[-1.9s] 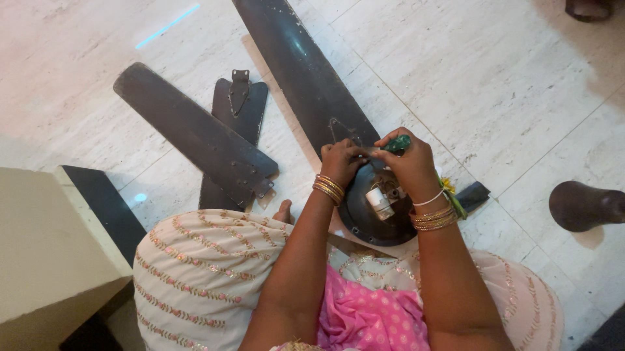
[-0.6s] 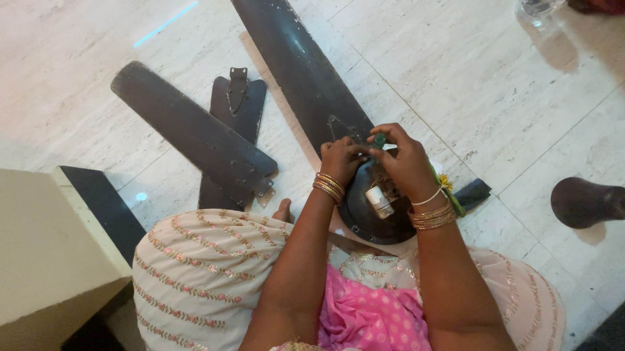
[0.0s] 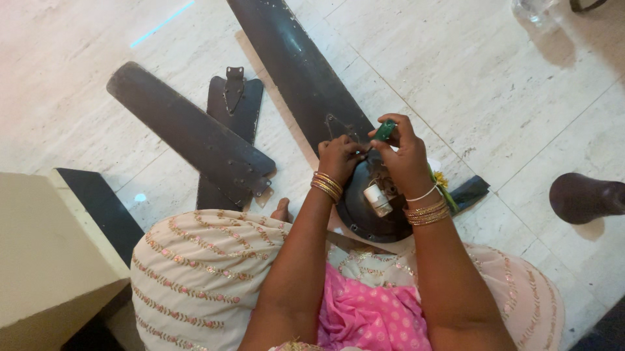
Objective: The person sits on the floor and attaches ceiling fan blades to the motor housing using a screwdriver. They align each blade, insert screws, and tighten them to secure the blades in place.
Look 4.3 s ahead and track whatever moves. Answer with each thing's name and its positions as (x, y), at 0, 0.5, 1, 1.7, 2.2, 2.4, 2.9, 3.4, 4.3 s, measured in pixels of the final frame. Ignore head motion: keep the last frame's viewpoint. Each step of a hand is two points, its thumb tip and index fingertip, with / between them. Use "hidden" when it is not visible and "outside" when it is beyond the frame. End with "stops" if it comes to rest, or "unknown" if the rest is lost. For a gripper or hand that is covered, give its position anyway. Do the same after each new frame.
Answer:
green-handled screwdriver: (383, 134) (382, 135) (382, 135) (370, 134) (370, 138) (377, 134) (396, 128) (394, 130) (451, 174)
dark ceiling fan blade: (293, 57) (293, 58) (295, 59) (292, 59) (293, 60) (291, 60) (294, 61) (298, 63) (305, 61)
right hand: (373, 141)/(381, 120) (371, 142)/(382, 124) (372, 142)/(384, 127) (368, 140)/(368, 115) (365, 142)/(367, 124) (367, 140)/(374, 123) (391, 129)/(405, 112) (389, 129)/(401, 114) (456, 172)/(476, 158)

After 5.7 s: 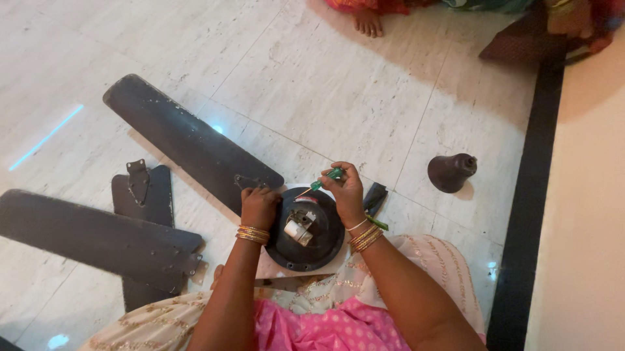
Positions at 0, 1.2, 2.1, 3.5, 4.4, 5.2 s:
green-handled screwdriver: (323, 180) (293, 186) (285, 193) (282, 194) (286, 196) (289, 192)
right hand: (324, 179)/(332, 166) (293, 189)/(296, 173) (286, 196)/(281, 184) (279, 201)/(276, 184) (286, 198)/(282, 185) (288, 193)/(289, 179)

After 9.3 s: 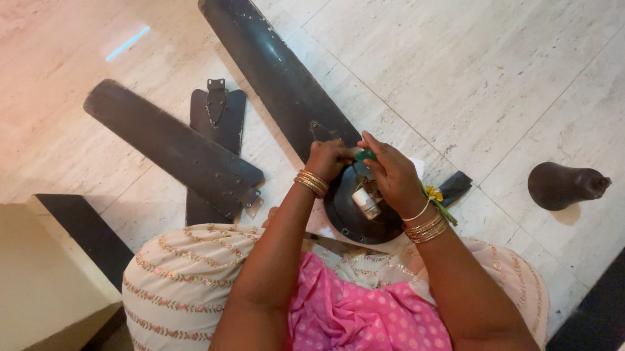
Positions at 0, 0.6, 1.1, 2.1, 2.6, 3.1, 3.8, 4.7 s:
green-handled screwdriver: (363, 154) (367, 156) (366, 156) (396, 143) (384, 149) (385, 149) (361, 159) (359, 160)
left hand: (350, 162)/(355, 158) (349, 159)/(351, 159) (348, 161)/(352, 160) (347, 157)/(347, 155) (347, 161)/(348, 157) (348, 161)/(349, 157) (347, 161)/(346, 159) (303, 132)/(292, 128)
right hand: (365, 159)/(365, 130) (360, 160)/(367, 141) (362, 161)/(365, 141) (400, 142)/(406, 128) (387, 144)/(392, 135) (375, 147)/(376, 133) (351, 162)/(349, 154) (347, 165)/(346, 159)

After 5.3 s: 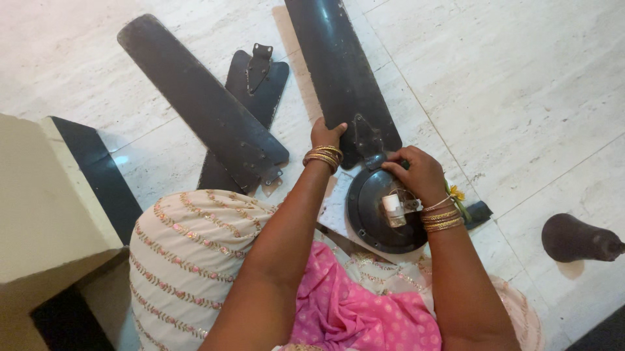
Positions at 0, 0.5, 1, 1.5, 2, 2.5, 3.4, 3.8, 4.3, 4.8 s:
green-handled screwdriver: (402, 164) (401, 165) (400, 163) (426, 153) (439, 149) (441, 152) (459, 166) (428, 162) (428, 160) (420, 163)
left hand: (346, 124)/(336, 119) (346, 124)/(338, 119) (363, 129)/(358, 120) (377, 164)/(382, 161) (376, 166)/(383, 159) (379, 167)/(382, 162) (377, 169)/(383, 161) (380, 167)/(382, 160) stops
right hand: (385, 165)/(392, 158) (386, 165)/(386, 160) (385, 164)/(388, 160) (409, 149)/(411, 146) (423, 142)/(424, 139) (425, 142)/(426, 140) (466, 136)/(466, 135) (462, 147)/(446, 147) (422, 154)/(416, 154) (407, 160)/(406, 159)

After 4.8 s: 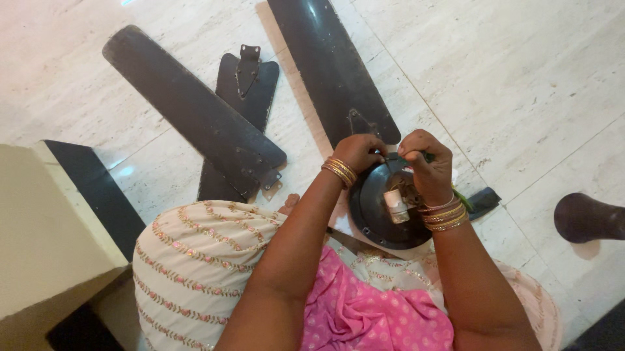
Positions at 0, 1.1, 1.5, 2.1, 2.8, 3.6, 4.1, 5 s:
green-handled screwdriver: (418, 157) (410, 170) (396, 153) hidden hidden (410, 149) hidden hidden
dark ceiling fan blade: (326, 57) (314, 59) (312, 79) (290, 72) (293, 73) (299, 76) stops
left hand: (381, 160)/(384, 155) (366, 139)/(365, 122) (322, 162)/(317, 141) (332, 173)/(326, 149) (336, 177)/(329, 151) (337, 180)/(330, 152) (338, 178)/(331, 153) (335, 170)/(328, 145)
right hand: (405, 155)/(404, 154) (397, 175)/(402, 167) (405, 166)/(404, 162) (401, 160)/(401, 158) (406, 151)/(417, 150) (414, 150)/(431, 142) (406, 156)/(416, 153) (418, 166)/(417, 164)

